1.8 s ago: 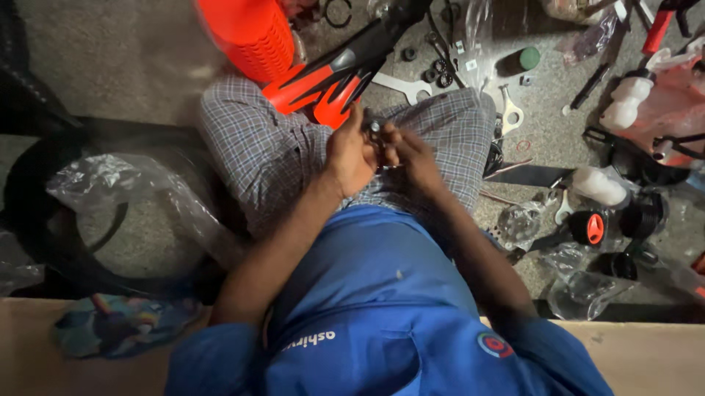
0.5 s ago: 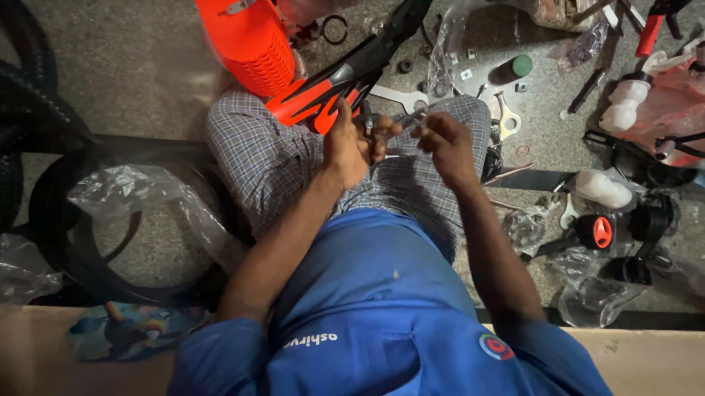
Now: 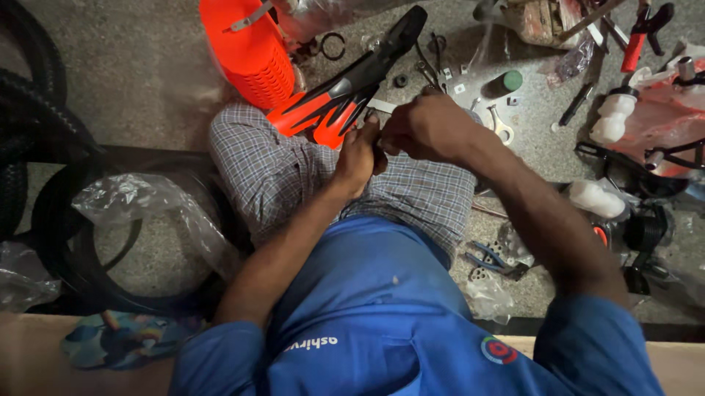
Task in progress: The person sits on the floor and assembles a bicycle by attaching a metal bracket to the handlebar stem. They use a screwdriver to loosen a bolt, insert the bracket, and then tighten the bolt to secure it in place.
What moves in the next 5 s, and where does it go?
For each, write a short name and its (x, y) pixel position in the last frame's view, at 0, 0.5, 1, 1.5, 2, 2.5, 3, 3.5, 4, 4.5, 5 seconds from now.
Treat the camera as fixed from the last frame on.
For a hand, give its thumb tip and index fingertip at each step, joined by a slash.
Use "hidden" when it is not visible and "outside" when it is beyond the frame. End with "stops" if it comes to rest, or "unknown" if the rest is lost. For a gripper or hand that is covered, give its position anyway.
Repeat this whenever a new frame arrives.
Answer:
black bicycle brake caliper: (373, 134) (370, 143) (347, 140) (391, 168) (382, 175) (385, 166) (381, 174) (384, 180) (386, 181) stops
left hand: (373, 122)/(385, 146) (365, 127)/(371, 143) (349, 135)/(349, 151) (374, 168)/(385, 158) (368, 167)/(373, 174) (375, 178)/(386, 169) (371, 158)/(384, 172) (376, 158)/(391, 169) (376, 156)/(398, 169) (390, 190)/(399, 184) (396, 182)/(396, 187)
right hand: (389, 147)/(392, 144) (377, 148)/(392, 146) (401, 139)/(400, 141) (408, 167)/(400, 158) (397, 173)/(390, 157) (403, 155)/(400, 159) (387, 161)/(386, 167) (391, 160)/(389, 167) (391, 164)/(395, 170) (401, 162)/(393, 166) (397, 162)/(395, 169)

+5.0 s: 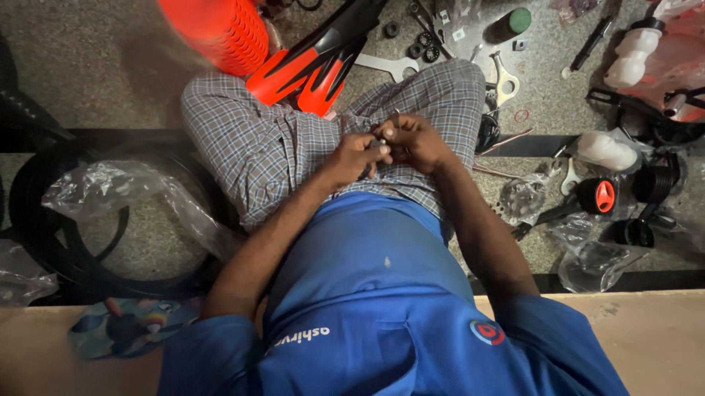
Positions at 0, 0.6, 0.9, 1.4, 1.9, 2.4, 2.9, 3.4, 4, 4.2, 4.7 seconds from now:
black bicycle brake caliper: (378, 146) (373, 135) (372, 136) (368, 136) (379, 163) (372, 159) (337, 114) (336, 113) (311, 90) (318, 87) (308, 92)
small silver wrench: (398, 117) (389, 121) (381, 128) hidden hidden hidden (401, 80) (373, 94) (384, 90) (388, 89) (381, 94)
left hand: (385, 149)/(385, 155) (381, 144)/(380, 145) (381, 142)/(380, 149) (378, 146)/(374, 149) (381, 168)/(376, 168) (376, 154)/(375, 163) (294, 80)/(343, 103) (295, 105)/(327, 77) (299, 108)/(307, 58) (293, 101)/(321, 59) (309, 84)/(297, 39)
right hand: (385, 127)/(384, 135) (395, 138)/(389, 119) (383, 145)/(379, 121) (403, 150)/(387, 140) (337, 117)/(338, 113) (348, 110)/(359, 104) (397, 87)/(390, 94) (368, 99)/(354, 105) (357, 109)/(347, 118) (377, 105)/(371, 109) (337, 145)/(333, 127)

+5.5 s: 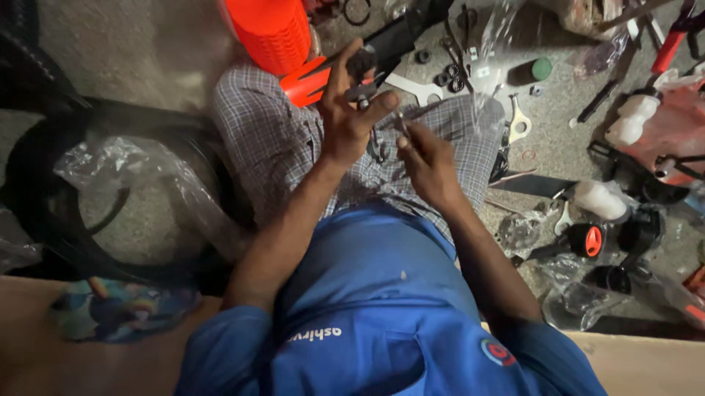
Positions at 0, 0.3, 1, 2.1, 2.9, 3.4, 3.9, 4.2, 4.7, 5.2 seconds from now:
black bicycle brake caliper: (365, 105) (370, 108) (370, 111) (381, 130) (383, 129) (385, 133) (357, 127) (353, 126) (346, 113) (363, 135)
small silver wrench: (402, 126) (393, 150) (384, 156) (401, 141) (424, 146) (411, 143) (377, 163) (383, 140) (398, 124) hidden
left hand: (394, 101)/(359, 44) (405, 103)/(356, 44) (407, 106)/(356, 49) (400, 104)/(400, 102) (400, 111)/(384, 84) (406, 117)/(404, 117) (391, 122)/(331, 67) (376, 125)/(335, 89) (366, 119)/(323, 61) (334, 114)/(337, 103)
right hand: (400, 140)/(396, 133) (396, 168)/(392, 144) (392, 173)/(387, 148) (393, 136)/(393, 139) (399, 151)/(392, 148) (396, 151)/(398, 149) (387, 178)/(384, 166) (394, 136)/(389, 129) (414, 144)/(409, 136) (397, 167)/(403, 128)

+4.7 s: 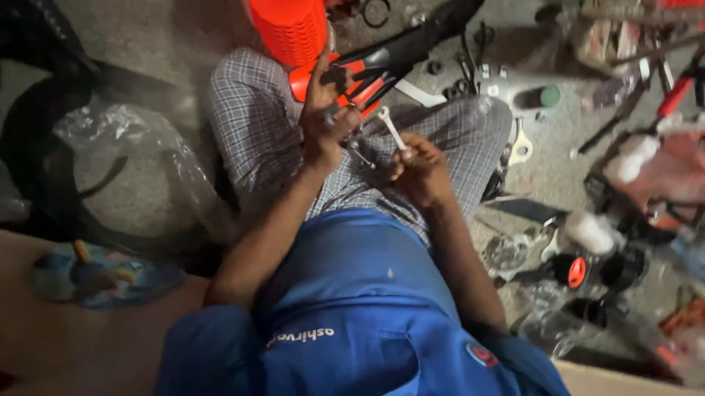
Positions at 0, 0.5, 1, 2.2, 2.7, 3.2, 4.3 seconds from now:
black bicycle brake caliper: (340, 108) (356, 134) (377, 130) (367, 129) (338, 114) (344, 107) (346, 100)
left hand: (359, 115)/(325, 55) (330, 108)/(336, 100) (362, 148)/(383, 135) (375, 176)/(358, 88) (353, 105)/(359, 102) (347, 102)/(359, 96) (345, 96)/(352, 90)
right hand: (406, 152)/(402, 143) (385, 170)/(396, 133) (404, 125)/(385, 135) (399, 106)/(391, 118) (383, 119)/(381, 121) (386, 101)/(378, 108) (381, 103)/(374, 103)

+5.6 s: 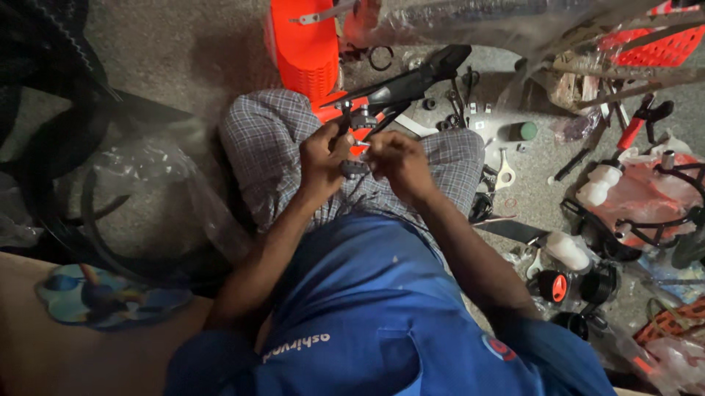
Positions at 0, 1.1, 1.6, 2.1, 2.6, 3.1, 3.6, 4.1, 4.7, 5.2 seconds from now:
black bicycle brake caliper: (352, 137) (323, 142) (308, 140) (335, 147) (367, 173) (351, 166) (349, 159) stops
left hand: (351, 136)/(349, 137) (336, 136)/(347, 133) (324, 129)/(334, 129) (348, 134)/(343, 130) (340, 19)/outside (327, 12)/(330, 7) (342, 2)/outside (328, 18)/(338, 11) (332, 18)/(335, 24) (331, 14)/(337, 7)
right hand: (380, 147)/(375, 140) (356, 149)/(353, 142) (389, 137)/(380, 131) (371, 129)/(362, 137) (384, 156)/(370, 167) (370, 170)/(375, 173) (369, 158)/(372, 155) (396, 27)/(393, 18) (340, 19)/(345, 8) (338, 22)/(339, 21)

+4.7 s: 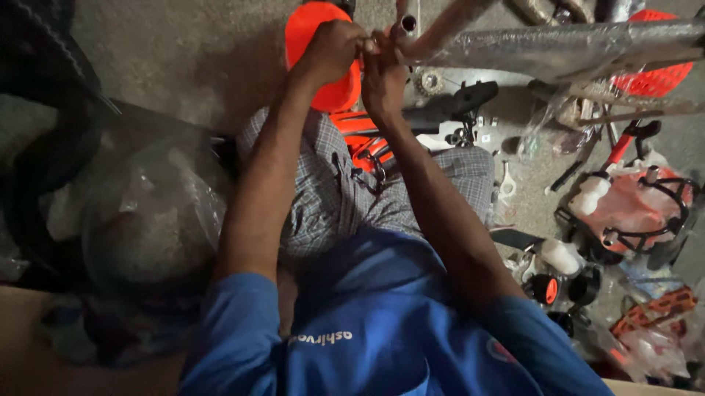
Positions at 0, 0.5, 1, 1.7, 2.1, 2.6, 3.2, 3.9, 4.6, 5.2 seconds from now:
black bicycle brake caliper: (371, 176) (371, 176) (371, 176) (371, 176) (370, 186) (375, 164) (340, 159) (330, 43) (327, 44) (325, 48)
left hand: (363, 50)/(364, 55) (362, 47)/(367, 40) (375, 55)/(381, 52) unknown
right hand: (373, 53)/(375, 42) (370, 55)/(370, 54) (372, 61)/(378, 45) (403, 177)/(399, 180) (375, 188)/(383, 194) (389, 178)/(385, 174) (366, 146)/(364, 143) (351, 87)/(346, 53) (353, 77)/(347, 63) (353, 70)/(348, 50)

